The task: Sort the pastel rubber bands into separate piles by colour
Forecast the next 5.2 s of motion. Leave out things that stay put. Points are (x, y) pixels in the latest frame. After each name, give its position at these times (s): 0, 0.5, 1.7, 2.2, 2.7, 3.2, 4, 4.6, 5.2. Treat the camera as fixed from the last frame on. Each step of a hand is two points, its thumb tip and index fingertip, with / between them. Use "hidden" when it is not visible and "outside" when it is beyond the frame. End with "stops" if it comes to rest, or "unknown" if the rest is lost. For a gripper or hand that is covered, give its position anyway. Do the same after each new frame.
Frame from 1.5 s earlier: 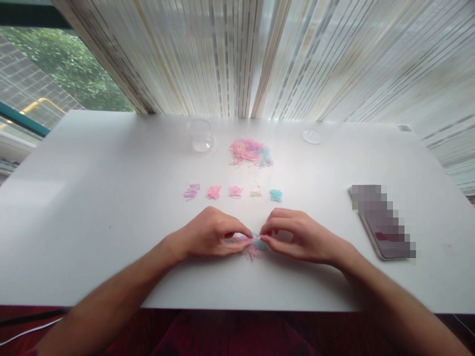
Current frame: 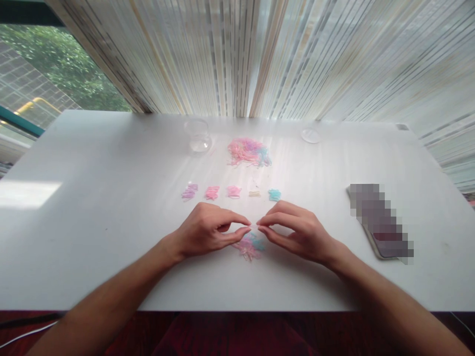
pink rubber band: (254, 226) (222, 203) (232, 196) (234, 196) hidden hidden hidden hidden hidden
left hand: (246, 227)/(248, 225) (214, 208)/(217, 207) (224, 195)/(226, 197) (223, 197)/(227, 197) (232, 237)/(238, 234) (240, 239)/(241, 240) (238, 239)/(239, 240) (242, 248)/(242, 251) (240, 242)/(240, 242)
right hand: (264, 227)/(259, 230) (266, 224)/(261, 228) (263, 226)/(260, 230) (263, 226)/(261, 230) (260, 239)/(256, 237) (254, 244)/(253, 244) (260, 232)/(257, 235) (254, 265)/(259, 258) (261, 244)/(264, 247)

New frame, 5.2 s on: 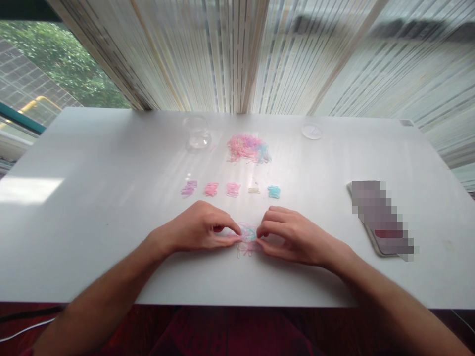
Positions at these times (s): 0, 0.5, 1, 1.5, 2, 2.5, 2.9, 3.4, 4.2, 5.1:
pink rubber band: hidden (247, 234) (247, 232) (248, 228) (248, 227) (210, 189) (209, 189) (222, 191) (231, 195) hidden
left hand: (238, 238)/(238, 238) (239, 234)/(241, 234) (241, 234)/(244, 234) (239, 230)/(242, 231) (239, 227)/(241, 229) (203, 191)/(204, 189) (201, 192)/(200, 191) (215, 195)/(215, 192) (224, 196)/(224, 196) (229, 239)/(234, 234)
right hand: (259, 240)/(261, 243) (254, 243)/(253, 236) (254, 233)/(251, 232) (255, 230)/(255, 231) (258, 228)/(257, 230) (260, 225)/(254, 223) (260, 224)/(255, 225) (259, 226)/(254, 229) (258, 227)/(254, 230) (258, 242)/(256, 242)

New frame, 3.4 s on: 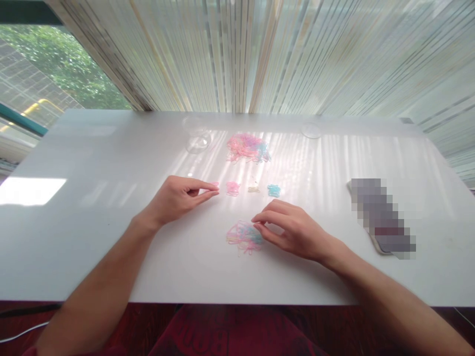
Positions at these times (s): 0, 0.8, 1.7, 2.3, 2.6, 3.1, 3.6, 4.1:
pink rubber band: (222, 190) (232, 194) hidden hidden hidden hidden hidden hidden
pale yellow rubber band: hidden hidden hidden (249, 227) (250, 222) (250, 212) (268, 173) (253, 190)
left hand: (216, 194)/(215, 191) (225, 195)/(225, 195) (230, 238)/(235, 233) (241, 229)/(243, 231) (239, 222)/(244, 224) (240, 212)/(243, 214) (261, 174)/(259, 174) (245, 193)/(244, 193)
right hand: (259, 224)/(255, 227) (259, 226)/(255, 229) (258, 241)/(256, 241) (258, 230)/(256, 233) (259, 223)/(257, 227) (259, 212)/(256, 216) (283, 182)/(279, 182) (263, 193)/(258, 186)

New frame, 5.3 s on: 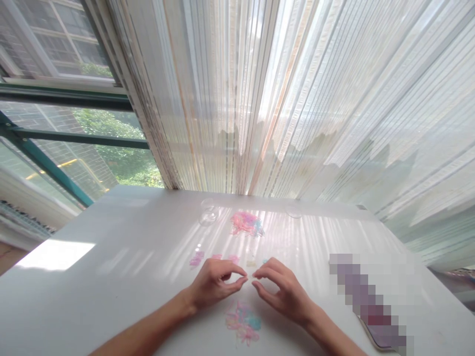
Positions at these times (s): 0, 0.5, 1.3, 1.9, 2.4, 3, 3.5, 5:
pale yellow rubber band: (250, 278) (249, 279) (250, 278) (249, 277) (251, 263) (252, 263) hidden hidden
left hand: (243, 277)/(245, 279) (243, 277)/(245, 280) (241, 275)/(244, 281) (240, 275)/(243, 280) (238, 273)/(239, 280) (234, 283)/(238, 289) (220, 308)/(226, 306) (220, 325)/(226, 329)
right hand: (257, 282)/(254, 281) (256, 280)/(253, 282) (259, 279)/(253, 283) (258, 279)/(251, 280) (260, 265)/(256, 265) (261, 265)/(257, 265) (254, 304)/(249, 306) (245, 336)/(244, 315)

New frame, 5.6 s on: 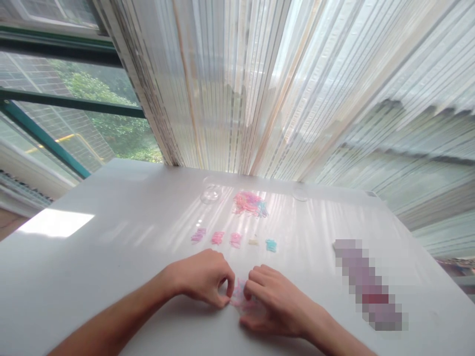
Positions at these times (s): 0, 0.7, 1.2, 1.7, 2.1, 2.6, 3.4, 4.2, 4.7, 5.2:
pale yellow rubber band: hidden hidden hidden (246, 282) (253, 276) (253, 274) (248, 272) (247, 269) (248, 264) (248, 264)
left hand: (221, 298)/(229, 304) (219, 297)/(226, 302) (219, 292)/(225, 294) (228, 299)/(234, 282) (230, 308)/(233, 289) (230, 302)/(235, 288) (240, 271)/(243, 274) (239, 269)/(244, 271) (239, 265)/(243, 267) (239, 266)/(244, 266)
right hand: (245, 319)/(248, 302) (247, 312)/(248, 303) (244, 303)/(247, 298) (251, 281)/(252, 286) (261, 274)/(262, 280) (259, 277)/(258, 282) (254, 274)/(253, 279) (253, 269)/(253, 274) (255, 267)/(252, 269) (256, 266)/(252, 268)

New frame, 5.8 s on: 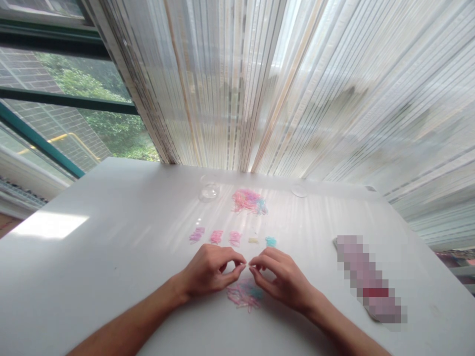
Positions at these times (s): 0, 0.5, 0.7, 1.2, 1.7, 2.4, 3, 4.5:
pale yellow rubber band: (248, 264) (249, 261) (249, 262) (247, 264) (247, 263) (249, 260) (254, 242) (252, 239)
right hand: (254, 268)/(252, 270) (257, 263)/(254, 265) (256, 265)/(252, 266) (254, 267)/(251, 268) (256, 265)/(252, 268) (259, 262)/(255, 267) (263, 244)/(259, 246) (256, 241)/(254, 243)

